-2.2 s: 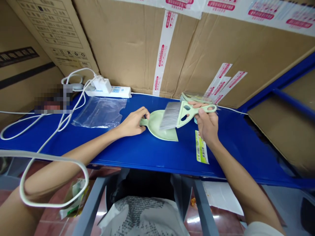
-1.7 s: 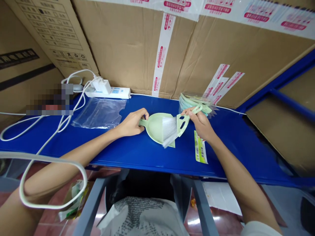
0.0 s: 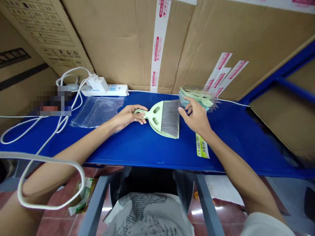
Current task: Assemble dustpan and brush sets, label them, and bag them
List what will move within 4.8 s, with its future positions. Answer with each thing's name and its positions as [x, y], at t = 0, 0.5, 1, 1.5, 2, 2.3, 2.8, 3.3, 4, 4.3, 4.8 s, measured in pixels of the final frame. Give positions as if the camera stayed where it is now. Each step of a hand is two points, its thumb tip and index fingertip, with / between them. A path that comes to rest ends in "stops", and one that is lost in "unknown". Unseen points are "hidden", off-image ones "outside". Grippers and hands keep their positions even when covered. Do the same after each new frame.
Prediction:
light green dustpan: [161, 121] [165, 114] [164, 115] [162, 116] [157, 117] [159, 122] [161, 123] [165, 131] stops
light green hand brush: [160, 117] [164, 113] [161, 113] [161, 114] [155, 116] [157, 121] [159, 122] [163, 130] stops
yellow-green label card: [202, 146] [202, 146] [202, 146] [202, 146] [202, 146] [202, 147] [170, 115] [168, 121] stops
left hand: [150, 115]/[148, 111] [149, 112]/[149, 108] [151, 117]/[148, 113] [150, 116]/[147, 113] [147, 115]/[144, 115] [149, 120]/[139, 128] [148, 119]/[153, 116] [153, 126]/[158, 122] [155, 127]/[162, 122] [154, 124]/[161, 119] [154, 122]/[159, 119]
right hand: [179, 108]/[182, 99] [172, 113]/[172, 106] [169, 115]/[171, 107] [173, 111]/[173, 109] [204, 136]/[195, 126] [198, 134]/[199, 134] [177, 116]/[176, 116] [174, 122]/[168, 120] [173, 126]/[172, 122] [174, 124]/[174, 122] [175, 127]/[177, 123]

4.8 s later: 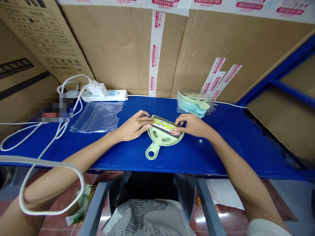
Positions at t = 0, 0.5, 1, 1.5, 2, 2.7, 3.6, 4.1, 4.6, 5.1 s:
light green dustpan: [163, 134] [164, 133] [161, 131] [156, 126] [156, 132] [160, 124] [160, 126] [163, 126] [168, 119] [171, 119]
light green hand brush: [161, 134] [162, 134] [159, 132] [154, 127] [152, 133] [156, 124] [157, 126] [160, 126] [165, 119] [167, 119]
yellow-green label card: [166, 127] [166, 127] [164, 124] [160, 121] [161, 130] [166, 123] [165, 122] [171, 124] [176, 118] [177, 118]
clear plastic bag: [97, 117] [97, 117] [97, 117] [97, 117] [97, 117] [97, 117] [97, 117] [99, 120] [117, 140] [118, 160]
left hand: [152, 126]/[157, 123] [148, 119]/[149, 114] [149, 120]/[149, 114] [148, 120]/[149, 109] [150, 120]/[150, 117] [146, 111]/[149, 112] [150, 122]/[153, 116] [124, 107]/[119, 109] [123, 126]/[130, 115] [131, 143]/[129, 142]
right hand: [174, 130]/[175, 127] [182, 123]/[184, 126] [181, 126]/[179, 124] [175, 123]/[177, 125] [167, 121]/[164, 122] [171, 118]/[168, 116] [177, 111]/[169, 114] [173, 115]/[172, 115] [178, 110]/[175, 109] [179, 109]/[178, 110]

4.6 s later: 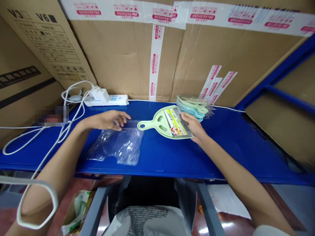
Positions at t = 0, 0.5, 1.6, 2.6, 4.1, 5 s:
light green dustpan: [168, 123] [170, 123] [158, 141] [160, 123] [161, 120] [158, 123]
light green hand brush: [165, 123] [167, 123] [155, 141] [157, 121] [158, 118] [155, 122]
yellow-green label card: [175, 122] [176, 122] [163, 138] [167, 124] [169, 121] [166, 123]
clear plastic bag: [117, 144] [118, 164] [136, 160] [150, 119] stops
left hand: [124, 130]/[130, 120] [132, 147]/[129, 146] [152, 138]/[154, 139] [136, 114]/[140, 108] [140, 118]/[145, 116] [138, 111]/[142, 113]
right hand: [177, 114]/[174, 113] [178, 114]/[177, 114] [164, 127]/[164, 128] [173, 117]/[175, 117] [170, 123]/[173, 107] [167, 127]/[170, 107]

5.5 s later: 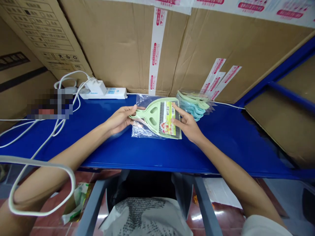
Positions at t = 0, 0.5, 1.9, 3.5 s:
clear plastic bag: [155, 117] [156, 117] [162, 120] hidden
right hand: [168, 122]/[169, 104] [180, 110]/[177, 107] [173, 116]/[172, 111] unknown

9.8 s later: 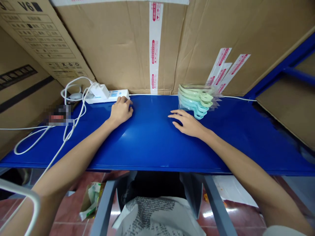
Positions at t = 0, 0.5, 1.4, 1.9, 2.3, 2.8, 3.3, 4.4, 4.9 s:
light green dustpan: [196, 92] [196, 92] [196, 92] [196, 92] [196, 92] [196, 92] [194, 93] [165, 104] [165, 101]
light green hand brush: [197, 91] [197, 91] [197, 91] [197, 91] [197, 91] [197, 91] [195, 92] [167, 97] [168, 94]
clear plastic bag: [197, 90] [197, 90] [197, 90] [197, 90] [197, 90] [197, 90] [194, 91] [157, 105] [156, 104]
bagged green dustpan and brush set: [195, 97] [195, 97] [195, 97] [195, 97] [195, 97] [195, 97] [192, 98] [163, 118] [162, 113]
left hand: [132, 108]/[132, 105] [140, 112]/[144, 110] [143, 112]/[146, 109] stops
right hand: [174, 123]/[167, 119] [174, 122]/[167, 121] [174, 120]/[168, 120] [173, 120]/[167, 121] [205, 100]/[205, 97] [199, 103]/[204, 102] [197, 104]/[202, 106] [185, 99]/[195, 97] [192, 83]/[191, 77]

